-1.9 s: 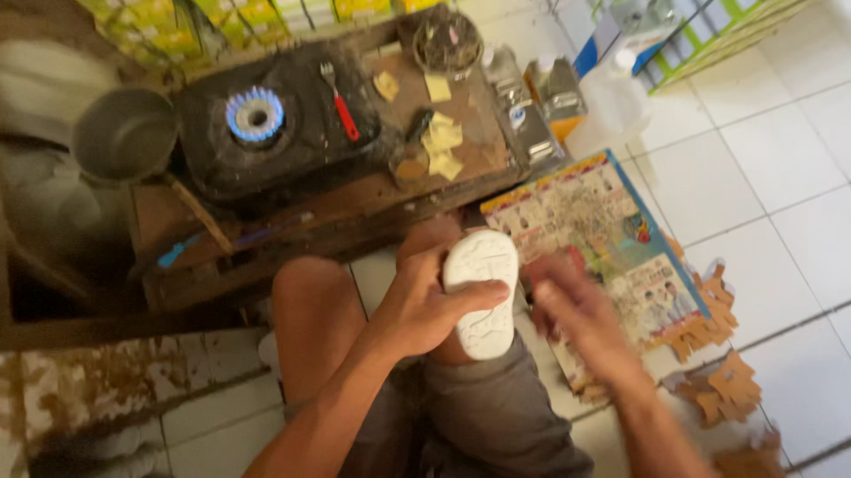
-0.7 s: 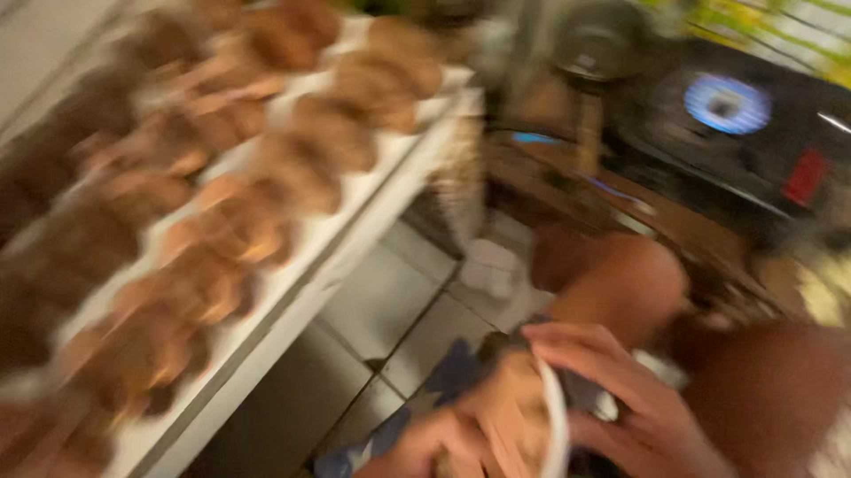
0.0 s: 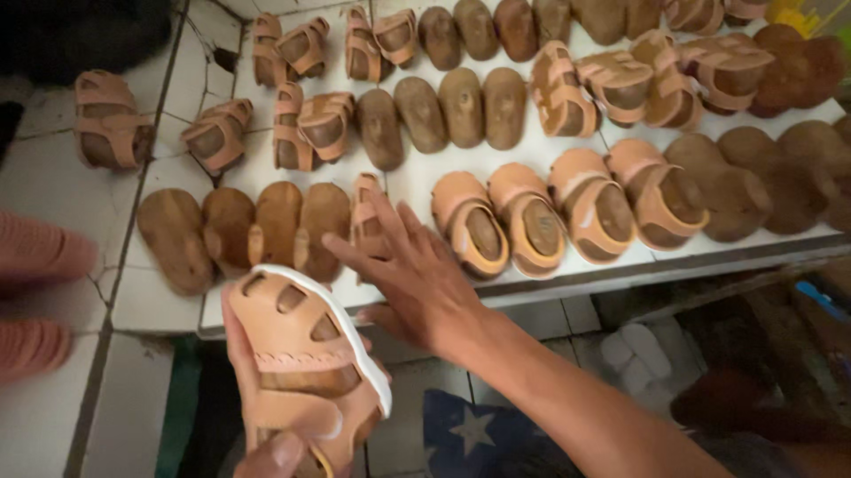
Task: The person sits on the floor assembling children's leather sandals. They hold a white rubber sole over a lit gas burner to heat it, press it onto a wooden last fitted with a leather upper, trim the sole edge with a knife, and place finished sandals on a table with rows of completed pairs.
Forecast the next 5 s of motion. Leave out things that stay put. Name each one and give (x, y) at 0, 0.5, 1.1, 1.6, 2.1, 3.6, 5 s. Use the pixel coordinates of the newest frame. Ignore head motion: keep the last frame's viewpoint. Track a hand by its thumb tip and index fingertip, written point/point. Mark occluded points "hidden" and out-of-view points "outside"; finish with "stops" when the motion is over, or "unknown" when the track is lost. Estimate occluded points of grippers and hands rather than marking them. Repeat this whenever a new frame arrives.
tan sandal with white sole on a wooden last: (308, 365) (396, 239) (396, 239) hidden hidden hidden hidden
tan leather sandal upper on a wooden last: (371, 223) (597, 453) outside outside outside outside outside
left hand: (314, 420)/(245, 280) (387, 245)/(345, 201) (520, 333)/(504, 288) (664, 389)/(684, 381) (653, 355)/(647, 349) outside outside
right hand: (373, 311)/(339, 240) (652, 437)/(647, 389) outside/(786, 458) outside outside outside outside

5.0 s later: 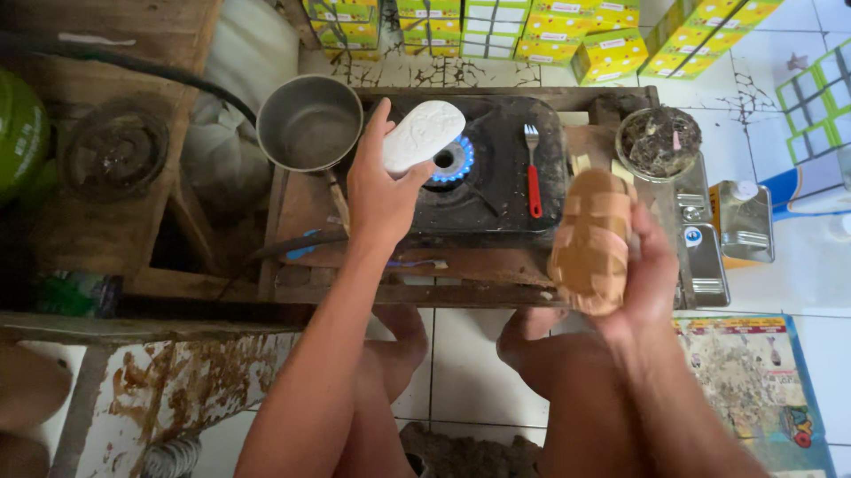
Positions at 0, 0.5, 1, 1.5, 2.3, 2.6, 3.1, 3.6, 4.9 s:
tan leather sandal upper on a wooden last: (592, 240) (480, 137) (446, 141) (407, 97) (555, 263) (572, 453) outside outside outside
white rubber sole: (423, 135) (376, 150) (461, 299) (471, 288) (440, 301) (467, 417) (489, 466) outside outside
left hand: (430, 170)/(384, 105) (383, 150)/(340, 109) (446, 273)/(465, 258) (454, 256)/(479, 243) (384, 269)/(420, 233) (409, 374)/(456, 329) outside/(484, 421) (431, 449)/(466, 394) outside/(489, 446)
right hand: (636, 206)/(586, 194) (481, 116)/(482, 116) (432, 148)/(449, 130) (388, 92)/(419, 79) (583, 217)/(528, 209) (627, 418)/(536, 382) outside/(560, 463) outside/(564, 444) outside

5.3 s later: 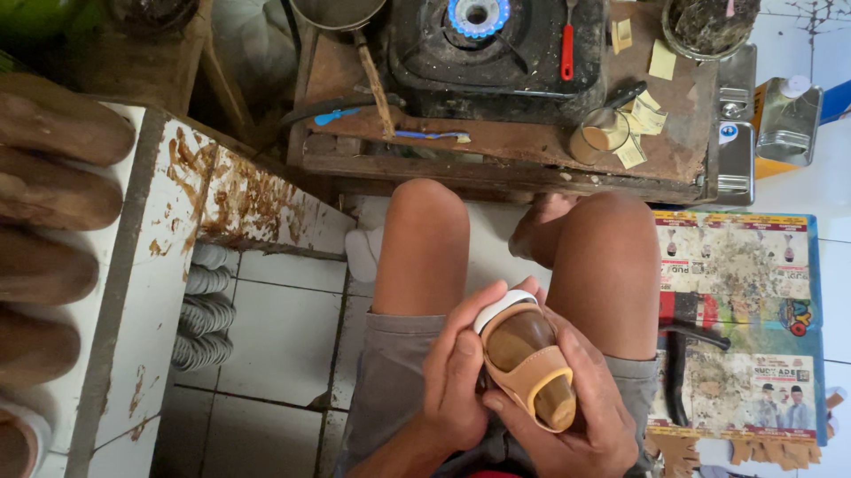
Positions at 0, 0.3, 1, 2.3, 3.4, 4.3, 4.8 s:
tan leather sandal upper on a wooden last: (527, 364) (524, 364) (516, 380) (536, 388) outside outside outside
white rubber sole: (497, 311) (494, 311) (488, 326) (502, 342) (561, 468) (519, 430) (505, 434)
left hand: (467, 333)/(500, 288) (462, 337)/(496, 290) (449, 352)/(487, 305) (467, 370)/(506, 320) outside/(573, 422) (491, 431)/(526, 424) (465, 442)/(505, 440)
right hand: (484, 392)/(565, 327) (482, 393)/(561, 328) (471, 405)/(554, 345) (500, 424)/(549, 334) outside/(636, 443) outside/(573, 426) outside/(552, 433)

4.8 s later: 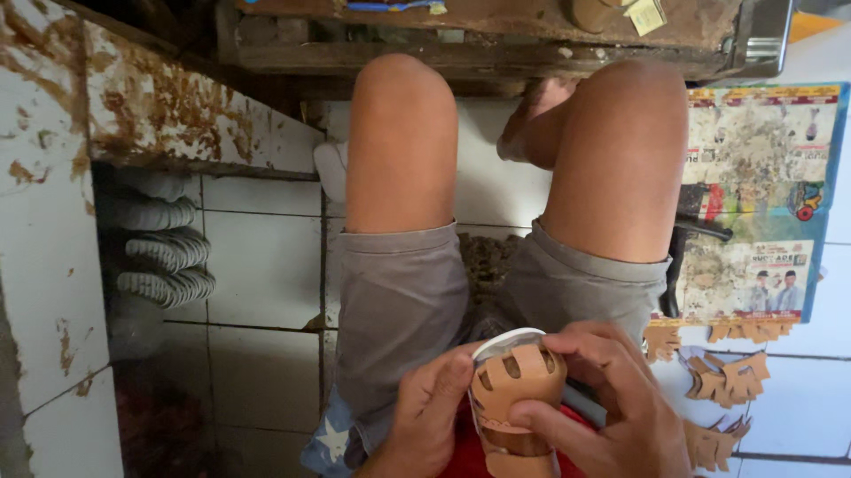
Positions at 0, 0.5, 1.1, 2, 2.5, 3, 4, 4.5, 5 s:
tan leather sandal upper on a wooden last: (516, 405) (515, 404) (474, 365) (461, 292) (476, 168) (546, 120) (545, 134) (521, 228) (505, 282)
white rubber sole: (500, 347) (501, 347) (509, 326) (502, 263) (525, 184) (544, 153) (545, 162) (568, 248) (560, 265)
left hand: (458, 358)/(499, 351) (454, 361)/(498, 356) (455, 346)/(470, 304) (453, 268)/(457, 232) (532, 227)/(495, 110) (562, 171)/(563, 63) (565, 172)/(563, 96) (549, 292)/(484, 173) (505, 295)/(511, 201)
right hand: (523, 410)/(549, 343) (518, 408)/(552, 345) (558, 376)/(549, 308) (536, 337)/(534, 264) (513, 292)/(546, 228) (590, 171)/(623, 118) (583, 198)/(607, 141) (540, 284)/(516, 236) (575, 288)/(587, 222)

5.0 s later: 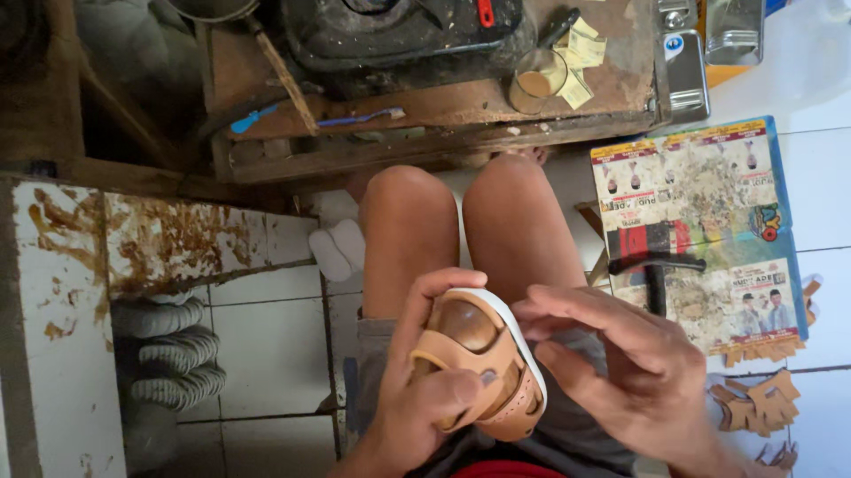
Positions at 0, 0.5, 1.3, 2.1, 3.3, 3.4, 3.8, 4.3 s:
tan leather sandal upper on a wooden last: (476, 362) (487, 369) (592, 376) (580, 386) (576, 397) (576, 397) (579, 388) (579, 381)
white rubber sole: (521, 340) (534, 348) (529, 357) (528, 343) (543, 340) (543, 339) (529, 350) (524, 355)
left hand: (474, 378)/(473, 284) (507, 402)/(489, 299) (514, 351)/(525, 309) (524, 357)/(532, 320) (520, 370)/(528, 328) (517, 379)/(527, 327) (521, 373)/(525, 314) (518, 376)/(526, 307)
right hand: (545, 355)/(541, 295) (548, 355)/(538, 311) (668, 401)/(592, 294) (636, 436)/(580, 310) (609, 454)/(576, 318) (610, 453)/(578, 317) (630, 437)/(585, 310) (617, 401)/(582, 296)

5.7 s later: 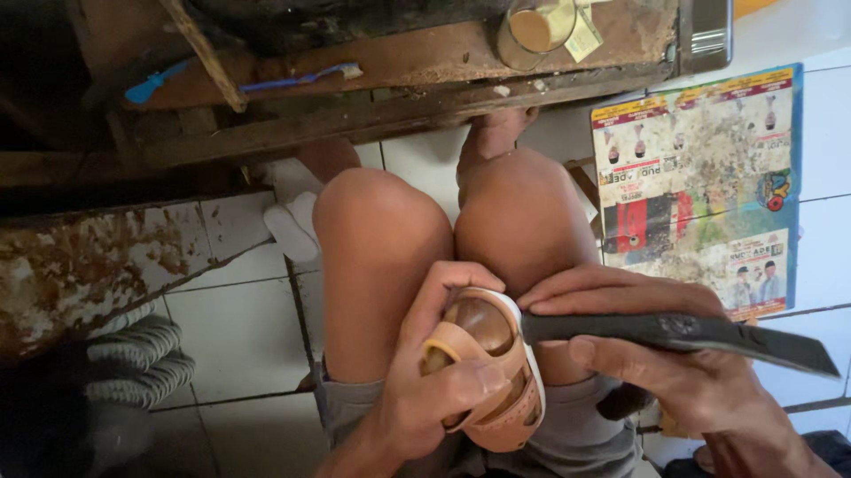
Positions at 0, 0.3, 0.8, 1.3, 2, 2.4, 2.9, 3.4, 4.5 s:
tan leather sandal upper on a wooden last: (484, 368) (488, 368) (484, 366) (484, 359) (486, 340) outside (515, 390) (526, 397) (498, 394)
white rubber sole: (529, 353) (537, 357) (529, 349) (528, 335) (526, 306) (636, 458) (531, 351) (531, 359) (545, 367)
black T-shaped metal cobbler's tool: (672, 333) (678, 351) (680, 371) (697, 415) (690, 445) (741, 426) (722, 329) (718, 319) (695, 343)
left hand: (489, 376)/(492, 293) (486, 364)/(489, 283) (463, 345)/(471, 269) (456, 333)/(461, 263) (405, 299)/(434, 255) outside/(582, 427) (552, 444)/(519, 360) (559, 435)/(525, 353) (507, 404)/(507, 328)
right hand: (589, 348)/(549, 314) (591, 367)/(554, 331) (602, 382)/(565, 348) (603, 409)/(575, 365) (627, 437)/(581, 377) (711, 434)/(628, 383) (670, 380)/(600, 354) (629, 381)/(574, 349) (642, 390)/(580, 348)

